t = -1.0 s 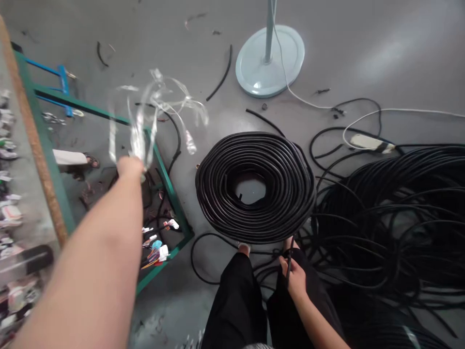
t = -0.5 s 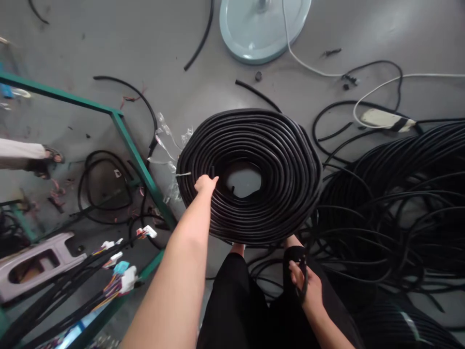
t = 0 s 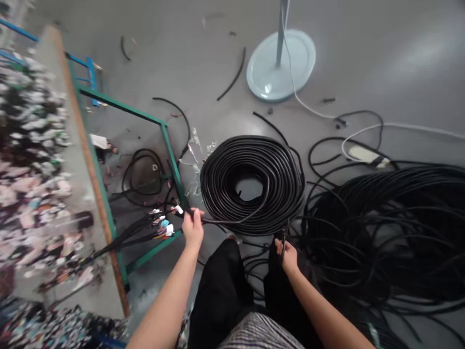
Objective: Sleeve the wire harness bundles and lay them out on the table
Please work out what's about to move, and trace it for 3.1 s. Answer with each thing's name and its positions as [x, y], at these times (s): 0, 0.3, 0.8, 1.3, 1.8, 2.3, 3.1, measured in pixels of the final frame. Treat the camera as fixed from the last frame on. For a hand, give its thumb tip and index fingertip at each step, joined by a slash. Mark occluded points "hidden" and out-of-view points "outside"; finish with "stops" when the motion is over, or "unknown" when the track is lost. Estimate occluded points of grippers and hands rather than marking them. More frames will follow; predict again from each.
black-handled scissors: [283, 244] [355, 297] [190, 284] [90, 321] [49, 343] stops
black sleeve tubing: [214, 222] [164, 297] outside outside outside outside outside
left hand: [196, 209]/[199, 210] [156, 276]/[163, 271] outside outside outside outside [20, 338]/[37, 325]
right hand: [275, 238]/[279, 248] [330, 276]/[335, 284] [183, 282]/[210, 274] [98, 321]/[107, 308] outside outside outside/[61, 331]

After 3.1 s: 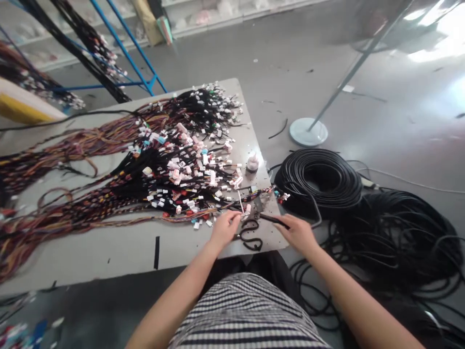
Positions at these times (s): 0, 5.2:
black sleeve tubing: [276, 221] [237, 203]
multicolored wire harness: [253, 195] [269, 196]
left hand: [240, 216]/[244, 214] [254, 197]/[246, 203]
right hand: [276, 221]/[273, 216] [285, 168]/[286, 178]

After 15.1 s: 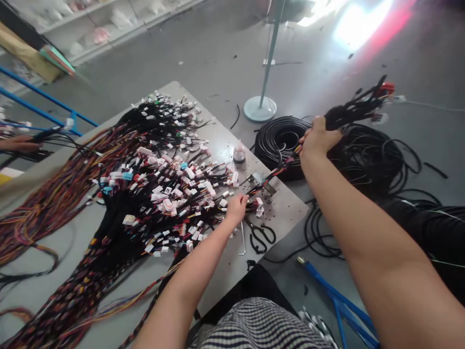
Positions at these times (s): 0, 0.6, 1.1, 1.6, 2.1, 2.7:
multicolored wire harness: [285, 165] [285, 167] [254, 186] stops
thin L-shaped metal rod: [243, 238] [243, 238] [242, 226] [248, 236] [268, 227] [253, 201]
left hand: [245, 195]/[244, 204] [249, 194]/[249, 196] [253, 194]/[251, 200] stops
right hand: [319, 121]/[318, 124] [313, 122]/[308, 125] [242, 238]/[243, 234] [254, 245]/[252, 251] [276, 228]/[269, 226] [267, 199]/[260, 209]

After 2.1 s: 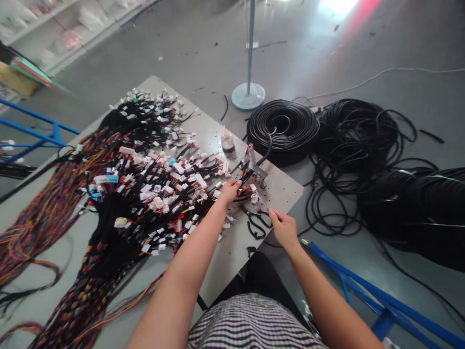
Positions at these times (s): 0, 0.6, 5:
thin L-shaped metal rod: [264, 212] [247, 188] [262, 208]
left hand: [244, 179]/[243, 185] [244, 179]/[244, 186] [244, 168]/[247, 182]
right hand: [270, 211]/[265, 211] [259, 184]/[254, 195] [269, 202]/[270, 214]

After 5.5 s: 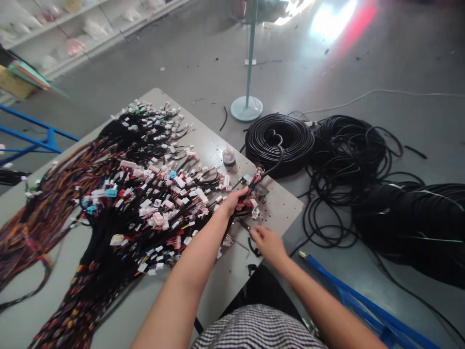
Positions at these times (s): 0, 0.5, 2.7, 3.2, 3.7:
black-handled scissors: [253, 240] [253, 240] [253, 240] [253, 240] [264, 243]
black sleeve tubing: [277, 162] [241, 207] [227, 245] [228, 249] [228, 254]
multicolored wire harness: [249, 187] [258, 176] [255, 175] [251, 179] [247, 183]
right hand: [252, 228]/[252, 228] [257, 141]/[260, 148] [259, 148]/[259, 144] [261, 181]/[266, 178] [266, 248]/[269, 243]

